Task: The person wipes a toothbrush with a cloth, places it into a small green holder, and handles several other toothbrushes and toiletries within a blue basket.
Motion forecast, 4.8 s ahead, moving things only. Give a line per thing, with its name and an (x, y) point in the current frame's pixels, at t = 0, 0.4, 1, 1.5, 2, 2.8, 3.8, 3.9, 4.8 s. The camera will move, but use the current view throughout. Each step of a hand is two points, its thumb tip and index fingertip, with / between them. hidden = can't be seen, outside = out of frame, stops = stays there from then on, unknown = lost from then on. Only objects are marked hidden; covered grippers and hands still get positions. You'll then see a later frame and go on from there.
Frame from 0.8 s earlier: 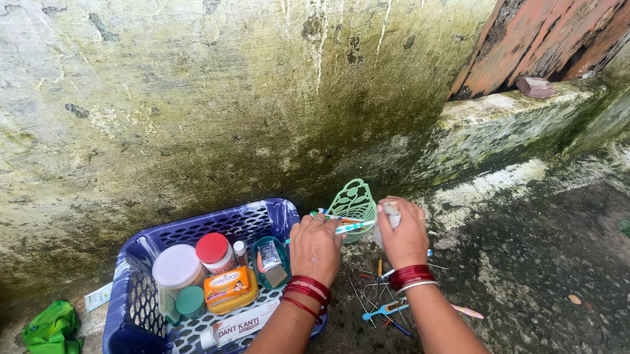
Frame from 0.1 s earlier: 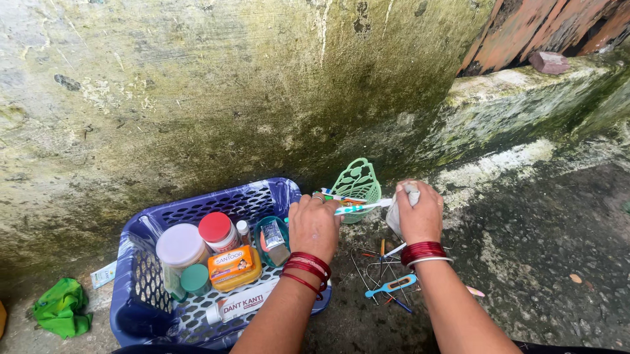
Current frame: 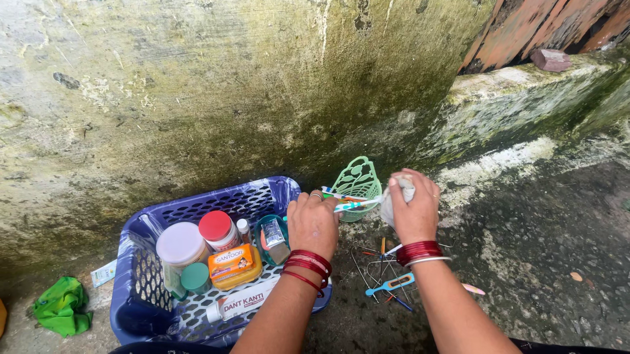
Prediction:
white and green toothbrush: (348, 206) (346, 208) (346, 202) (346, 204) (349, 205) (331, 190) (344, 210) (339, 207) (339, 196)
light grey cloth: (394, 201) (389, 204) (392, 206) (389, 209) (384, 207) (388, 220) (364, 226) (374, 232) (399, 249)
left hand: (338, 216)/(336, 202) (337, 216)/(334, 204) (337, 213)/(333, 206) (340, 213)/(335, 206) (341, 213)/(338, 205) (337, 203)/(336, 205) (325, 193)/(324, 197) (317, 188)/(317, 194) (328, 190)/(330, 195)
right hand: (391, 181)/(395, 178) (382, 187)/(391, 182) (387, 191)/(392, 186) (384, 188)/(386, 187) (380, 188)/(378, 184) (396, 192)/(385, 190) (354, 230)/(362, 223) (366, 235)/(374, 231) (394, 233)/(401, 231)

